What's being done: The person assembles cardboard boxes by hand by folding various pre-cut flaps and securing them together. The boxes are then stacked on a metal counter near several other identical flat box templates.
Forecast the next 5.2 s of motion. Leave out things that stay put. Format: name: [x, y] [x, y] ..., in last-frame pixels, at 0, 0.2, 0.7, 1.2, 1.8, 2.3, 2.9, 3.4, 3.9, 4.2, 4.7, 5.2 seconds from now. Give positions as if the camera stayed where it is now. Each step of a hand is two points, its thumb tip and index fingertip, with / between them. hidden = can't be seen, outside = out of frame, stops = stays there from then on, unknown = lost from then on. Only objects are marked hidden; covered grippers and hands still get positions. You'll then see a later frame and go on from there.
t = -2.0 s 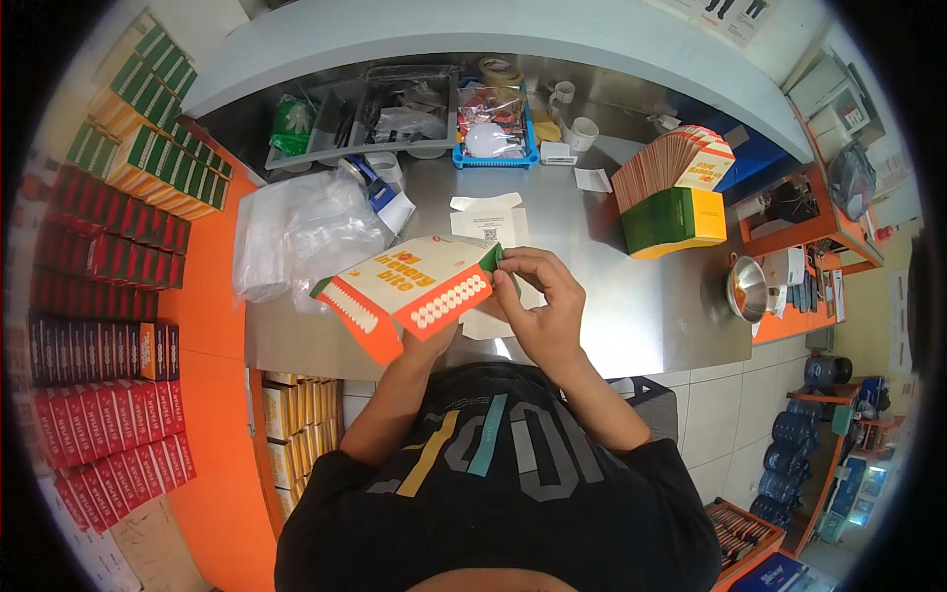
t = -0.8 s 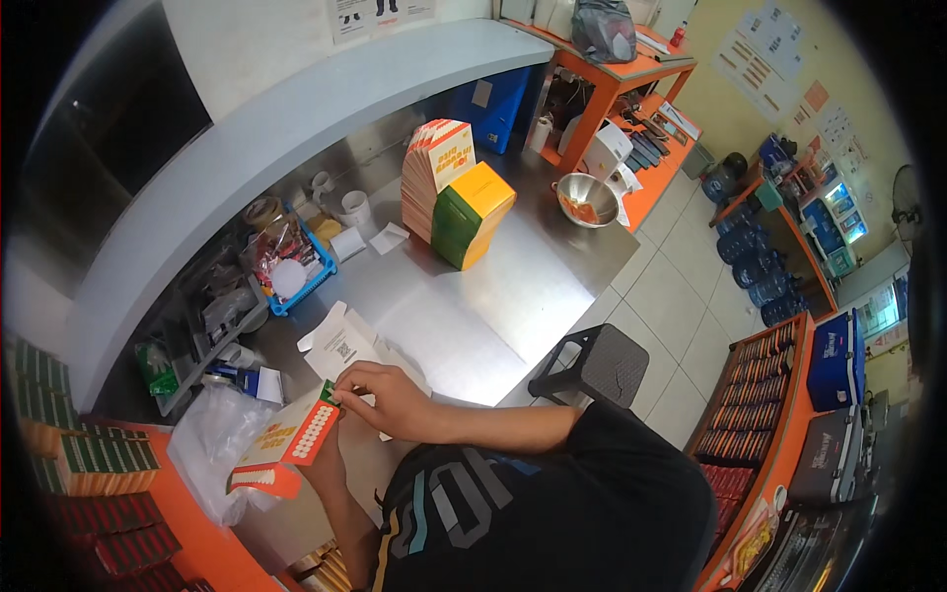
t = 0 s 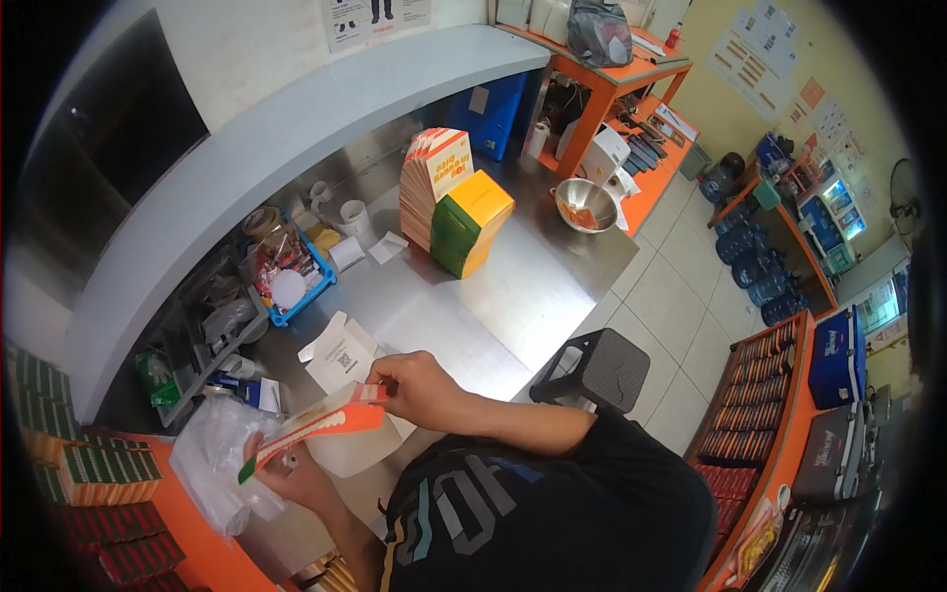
printed cardboard food box: [329, 426] [354, 406] [383, 386] [406, 391] [459, 378] [467, 335] [497, 308] [494, 259] [508, 301] [499, 308] [497, 309] [485, 305]
left hand: [288, 428]/[267, 429] [315, 427]/[304, 413] [354, 416]/[351, 401] [357, 419]/[348, 405] [415, 384]/[398, 366] [457, 341]/[447, 334] [462, 289]/[451, 288] [462, 283]/[461, 276] [509, 296]/[500, 292] [511, 300]/[503, 300] [506, 306]/[500, 305] [496, 297]/[486, 292]
right hand: [369, 396]/[375, 386] [379, 372]/[390, 370] [358, 414]/[363, 396] [377, 421]/[371, 409] [443, 394]/[429, 374] [485, 340]/[482, 325] [501, 284]/[490, 275] [512, 286]/[512, 274] [538, 282]/[532, 278] [529, 289]/[521, 282] [536, 285]/[529, 280] [519, 280]/[515, 273]

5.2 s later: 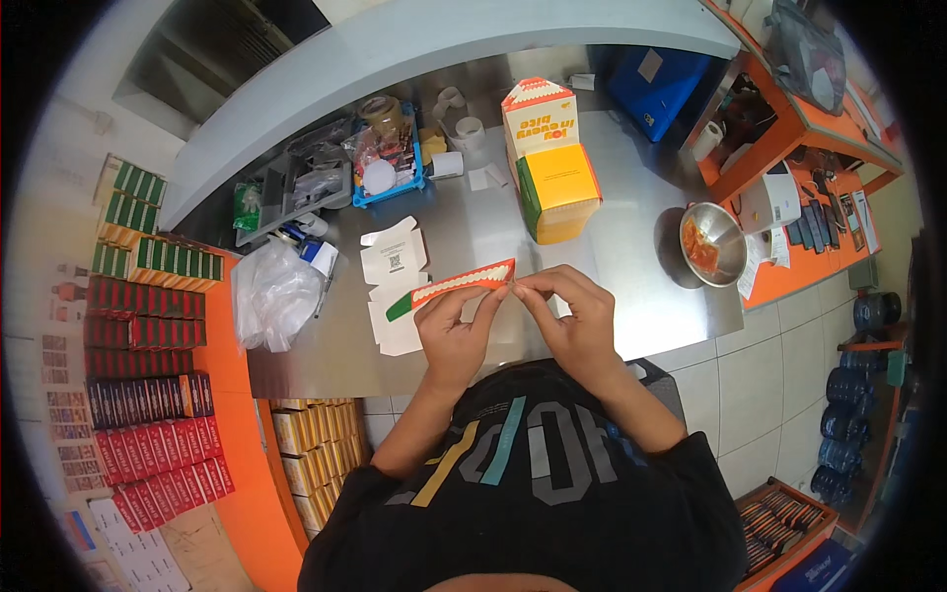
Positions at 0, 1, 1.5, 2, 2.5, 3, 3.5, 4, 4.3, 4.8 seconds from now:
printed cardboard food box: [473, 293] [484, 280] [519, 303] [521, 286] [529, 284] [539, 281] [544, 269] [509, 306] [508, 327] [507, 286]
left hand: [500, 290]/[490, 280] [472, 273]/[439, 262] [498, 283]/[498, 269] [489, 277]/[483, 264] [493, 284]/[488, 269] [506, 288]/[487, 264] [513, 271]/[499, 263] [477, 269]/[452, 233] [487, 257]/[488, 246] [481, 268]/[493, 277]
right hand: [519, 289]/[522, 280] [525, 269]/[533, 267] [533, 270]/[539, 280] [515, 275]/[516, 267] [511, 284]/[512, 275] [513, 286]/[508, 271] [526, 264]/[524, 250] [562, 248]/[569, 208] [522, 249]/[515, 259] [535, 245]/[517, 256]

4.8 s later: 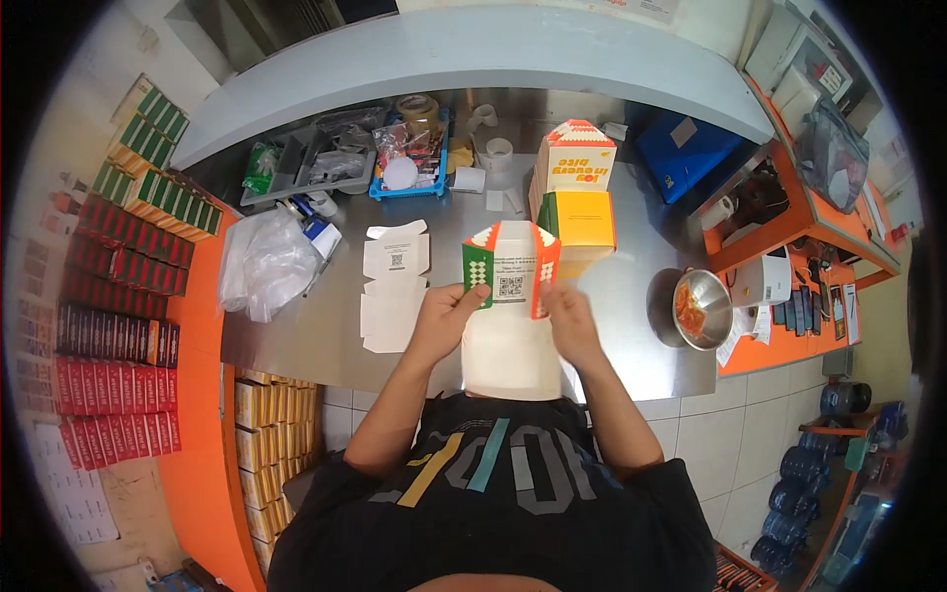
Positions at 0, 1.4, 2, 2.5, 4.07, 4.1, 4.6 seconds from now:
printed cardboard food box: [511, 311] [500, 322] [582, 201] [572, 197] [548, 200] stops
printed cardboard food box: [394, 286] [394, 286] [394, 286] [394, 286] [374, 279] [368, 280] [358, 270]
left hand: [490, 289]/[498, 299] [500, 321]/[509, 286] [520, 339]/[511, 257] [522, 344]/[520, 272] [363, 263]/[367, 262] [351, 255]/[356, 253] [349, 298]/[348, 259]
right hand: [547, 279]/[527, 285] [525, 330]/[533, 275] [609, 190]/[623, 177] [552, 202]/[571, 166] [426, 346]/[438, 314] [407, 351]/[417, 305] [384, 303]/[361, 266]

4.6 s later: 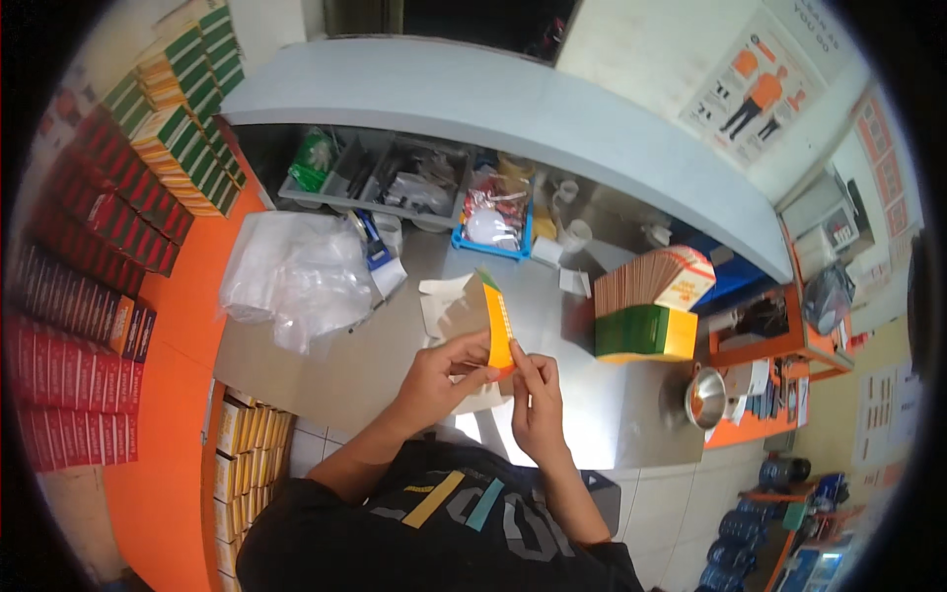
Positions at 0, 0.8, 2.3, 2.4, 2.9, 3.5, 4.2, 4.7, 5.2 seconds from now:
printed cardboard food box: [476, 333] [494, 363] [487, 359] [477, 360] [503, 382] [513, 354] [534, 382] [536, 379] [542, 379]
left hand: [496, 372]/[491, 326] [490, 370]/[490, 361] [508, 379]/[509, 367] [512, 382]/[512, 368] [468, 345]/[457, 324] [512, 388]/[519, 369] [507, 377]/[508, 364] [512, 379]/[511, 363] [523, 388]/[508, 363]
right hand: [519, 379]/[513, 340] [524, 369]/[529, 369] [514, 386]/[520, 377] [515, 382]/[524, 372] [559, 380]/[566, 380] [534, 377]/[531, 365] [520, 385]/[525, 381] stops

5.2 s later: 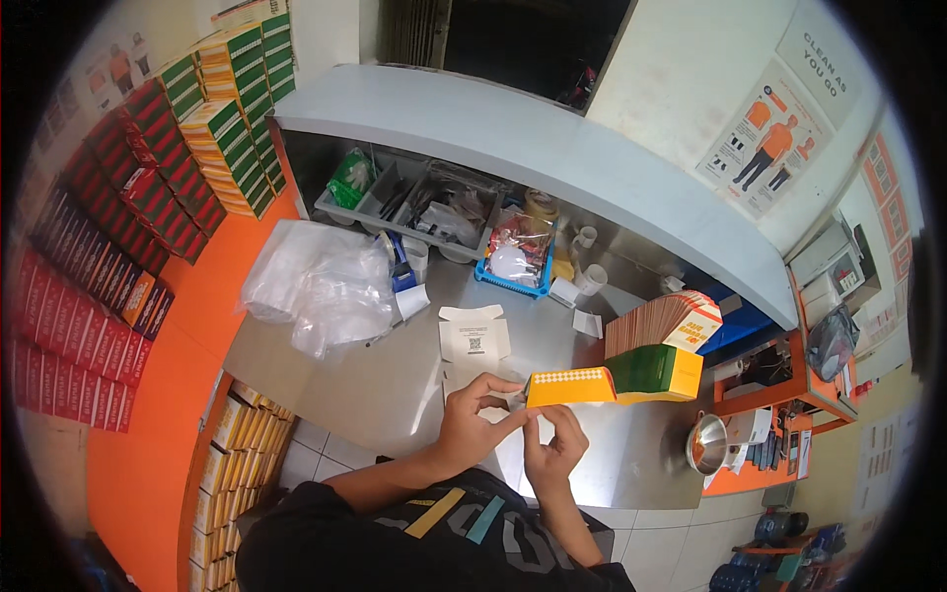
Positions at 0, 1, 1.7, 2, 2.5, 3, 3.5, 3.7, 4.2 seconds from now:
printed cardboard food box: [550, 403] [555, 402] [555, 406] [587, 390] [531, 350] [473, 361] [458, 421] [455, 412] [461, 404]
left hand: [532, 410]/[520, 385] [530, 414]/[531, 389] [523, 406]/[527, 385] [500, 394]/[496, 368] [505, 402]/[490, 382] [499, 384]/[496, 384] [501, 421]/[500, 408] [502, 421]/[503, 407] [498, 417]/[498, 396]
right hand: [527, 409]/[535, 405] [533, 412]/[540, 407] [534, 403]/[544, 397] [505, 415]/[504, 413] [539, 400]/[549, 384] [511, 418]/[499, 395] [528, 402]/[531, 401] [525, 406]/[524, 405] [524, 408]/[521, 409]

